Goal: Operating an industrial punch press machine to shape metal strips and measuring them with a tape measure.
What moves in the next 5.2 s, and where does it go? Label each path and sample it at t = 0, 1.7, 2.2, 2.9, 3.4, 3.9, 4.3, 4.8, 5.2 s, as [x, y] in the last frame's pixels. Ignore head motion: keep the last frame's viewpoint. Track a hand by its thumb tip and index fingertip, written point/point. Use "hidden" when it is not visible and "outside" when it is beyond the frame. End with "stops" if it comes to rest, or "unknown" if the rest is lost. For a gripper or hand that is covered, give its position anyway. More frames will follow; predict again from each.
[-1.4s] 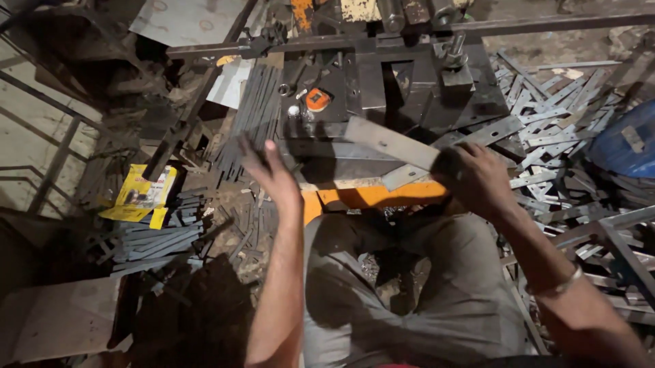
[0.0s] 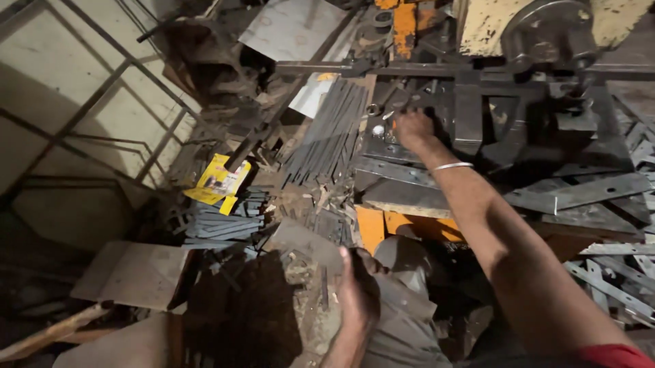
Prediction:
orange tape measure: [396, 126] [499, 295] [481, 285] [451, 268] [484, 276] [475, 275] [474, 276] [480, 280] [488, 245]
brownish punched metal strip: [338, 260] [435, 293] [454, 269] [538, 264] [540, 260] [533, 260] [529, 261] [529, 265] [512, 277]
left hand: [339, 250]/[362, 259] [357, 237]/[386, 221] [432, 252]/[426, 232] [385, 240]/[439, 230] [392, 226]/[424, 227] [387, 226]/[418, 227] [382, 226]/[417, 229] [381, 229]/[418, 228] [391, 238]/[427, 223]
right hand: [394, 131]/[398, 112] outside/[647, 359] unknown

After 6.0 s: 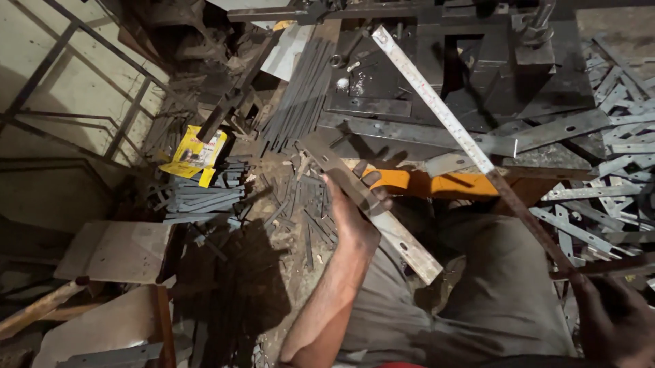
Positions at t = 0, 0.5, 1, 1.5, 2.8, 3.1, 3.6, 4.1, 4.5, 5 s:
orange tape measure: [481, 162] [484, 160] [488, 159] [510, 166] [484, 160] [457, 182] [436, 193] [410, 206] [385, 218] [395, 223]
brownish punched metal strip: [368, 204] [352, 192] [335, 95] [353, 83] [346, 88] stops
gray punched metal strip: [420, 135] [420, 135] [420, 135] [420, 135] [385, 145] [354, 194] [376, 190] [375, 194] [333, 194] [330, 197]
left hand: [325, 178]/[365, 164] [336, 161]/[352, 170] [360, 84]/[341, 82] [377, 76]/[360, 57] [348, 180]/[335, 160] [320, 181]/[354, 174] [335, 181]/[371, 163] [338, 181]/[376, 170] [306, 185]/[348, 174] [306, 183]/[341, 171]
right hand: [577, 279]/[573, 277] [585, 276]/[586, 279] [595, 282]/[602, 282] [604, 312]/[613, 303] [593, 287]/[591, 290] [581, 262]/[584, 265] unknown

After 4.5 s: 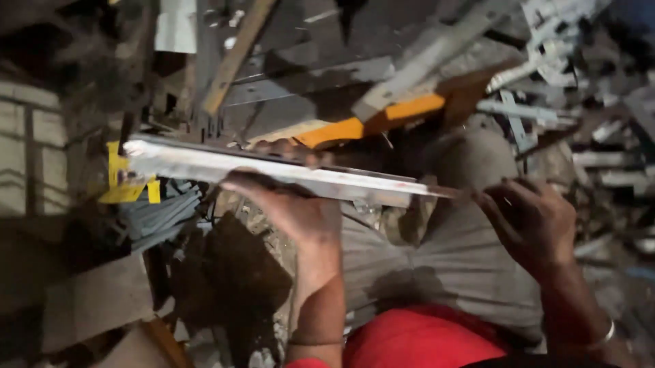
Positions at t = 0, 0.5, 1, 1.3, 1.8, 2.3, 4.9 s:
orange tape measure: [338, 179] [347, 182] [340, 180] [343, 181] [419, 86] [441, 62] hidden
gray punched metal strip: [271, 176] [279, 177] [277, 174] [280, 176] [274, 136] [239, 16] [219, 71]
left hand: [225, 184]/[268, 153] [222, 182]/[259, 152] [220, 179]/[258, 150] [227, 183]/[267, 154] [268, 131]/[282, 135] [265, 32]/[237, 34] [152, 230]/[176, 210]
right hand: [481, 195]/[490, 193] [483, 199]/[499, 196] [483, 196]/[499, 196] [486, 199]/[501, 195] [530, 183]/[535, 187] [549, 177]/[552, 179] unknown

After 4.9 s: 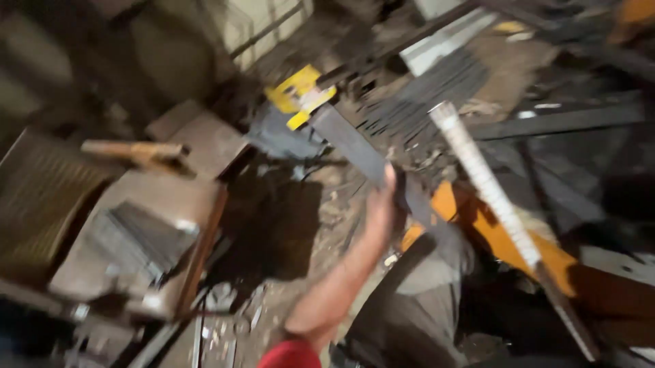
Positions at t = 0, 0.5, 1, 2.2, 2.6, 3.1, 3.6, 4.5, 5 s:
orange tape measure: hidden hidden [506, 292] [523, 297] [514, 289] outside outside outside outside
light gray punched metal strip: [377, 169] [491, 242] [517, 259] [496, 244] [480, 248] [444, 253] [463, 268] [541, 297] [551, 287]
left hand: [385, 173]/[401, 176] [469, 225]/[505, 232] [500, 238]/[540, 250] [480, 214]/[500, 211] [461, 224]/[486, 218] [432, 229]/[452, 233] [448, 237]/[478, 245] [533, 284]/[537, 291] [533, 287]/[540, 282]

